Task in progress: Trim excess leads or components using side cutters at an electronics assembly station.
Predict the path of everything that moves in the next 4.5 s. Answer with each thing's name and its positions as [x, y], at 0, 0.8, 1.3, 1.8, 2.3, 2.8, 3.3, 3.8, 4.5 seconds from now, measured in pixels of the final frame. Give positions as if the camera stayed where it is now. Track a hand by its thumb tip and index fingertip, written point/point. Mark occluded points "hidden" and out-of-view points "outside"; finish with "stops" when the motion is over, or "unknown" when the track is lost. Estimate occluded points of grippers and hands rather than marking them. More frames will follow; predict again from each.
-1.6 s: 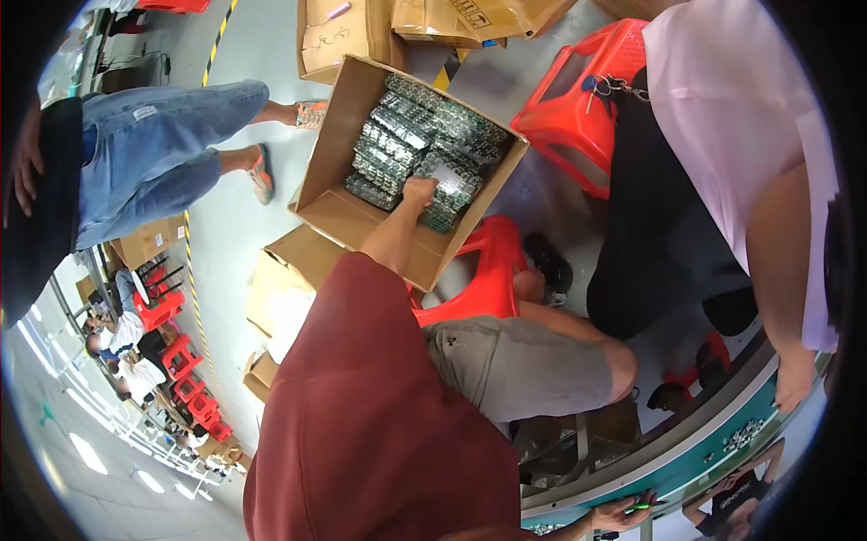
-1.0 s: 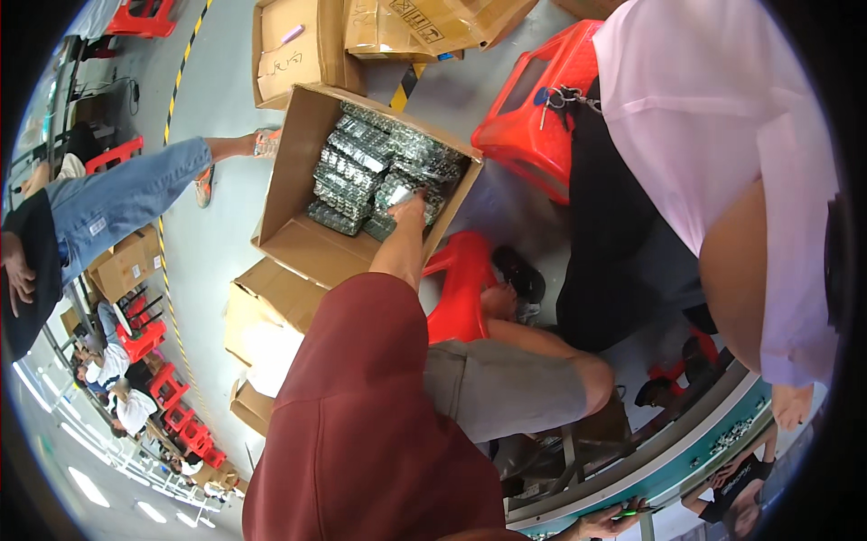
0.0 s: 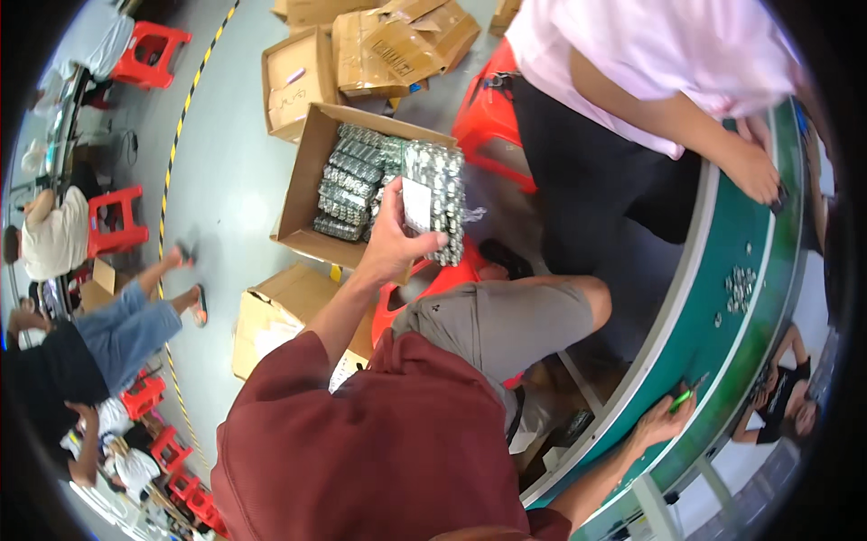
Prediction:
plastic-wrapped pack of circuit boards with white label: [432, 199] [614, 478] [543, 539] [545, 539] [559, 528] [586, 519] outside stops
green-handled side cutters: [684, 396] [578, 504] outside outside [520, 529] [499, 535] [475, 539] [494, 530] [510, 537]
left hand: [442, 238]/[416, 181] [575, 492]/[625, 445] [520, 537]/[555, 520] outside/[563, 519] [532, 529]/[583, 512] [566, 518]/[607, 492] [512, 540]/[548, 535] [546, 504]/[553, 510] [548, 484]/[553, 489]
right hand: [674, 401]/[690, 387] [578, 494]/[587, 493] [507, 538]/[514, 538] [511, 533]/[517, 534] [522, 519]/[532, 520] [505, 527]/[510, 529] [484, 531]/[489, 537] [499, 523]/[503, 531] [511, 530]/[516, 538]

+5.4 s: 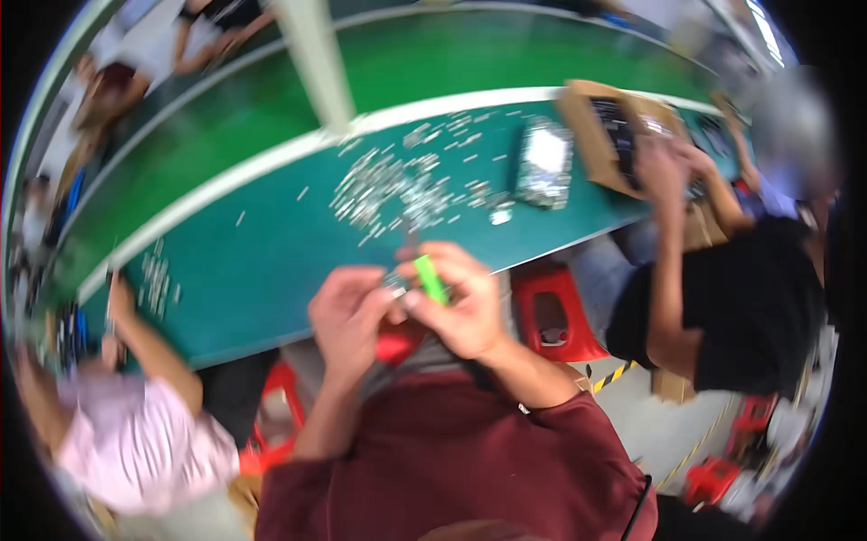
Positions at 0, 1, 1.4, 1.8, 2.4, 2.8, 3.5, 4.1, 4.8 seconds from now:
green-handled side cutters: [425, 268] [408, 288] [400, 273] [380, 229] [241, 115] outside hidden hidden hidden
small round circuit board: [396, 285] [383, 308] [387, 308] [302, 287] [219, 257] [231, 229] [289, 241] [315, 259] [306, 260]
left hand: [383, 290]/[375, 277] [381, 316]/[367, 311] [387, 323]/[380, 294] [310, 300]/[297, 280] [249, 255]/[163, 239] [255, 235]/[212, 204] [300, 251]/[289, 232] [325, 262]/[317, 249] [314, 267]/[305, 256]
right hand: [410, 297]/[404, 271] [393, 315]/[391, 293] [392, 308]/[388, 295] [383, 267]/[364, 245] [229, 156]/[252, 143] [288, 49]/[293, 7] unknown

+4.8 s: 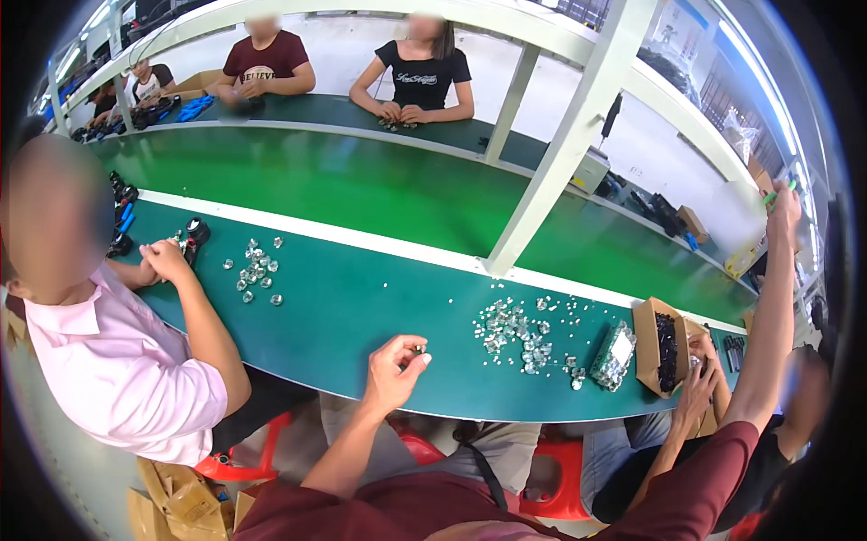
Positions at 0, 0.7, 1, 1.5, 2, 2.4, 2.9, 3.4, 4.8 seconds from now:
green-handled side cutters: [782, 191] [579, 328] [742, 286] [484, 398] [488, 359] [490, 380] [535, 355] [507, 374] [486, 392]
small round circuit board: [421, 349] [419, 344] [413, 344] [401, 344] [415, 365] [416, 378] [428, 348] [476, 378] [459, 390]
left hand: [425, 358]/[421, 345] [426, 353]/[419, 340] [421, 351]/[412, 337] [404, 345]/[400, 334] [419, 374]/[409, 352] [420, 383]/[414, 366] [435, 353]/[430, 340] [477, 381]/[474, 368] [464, 398]/[456, 388]
right hand: [773, 178]/[775, 181] [574, 352]/[577, 337] [727, 298]/[731, 278] [471, 418]/[472, 405] [489, 380]/[482, 368] [477, 404]/[483, 393] [528, 368]/[533, 352] [488, 393]/[491, 383] [469, 400]/[476, 389]

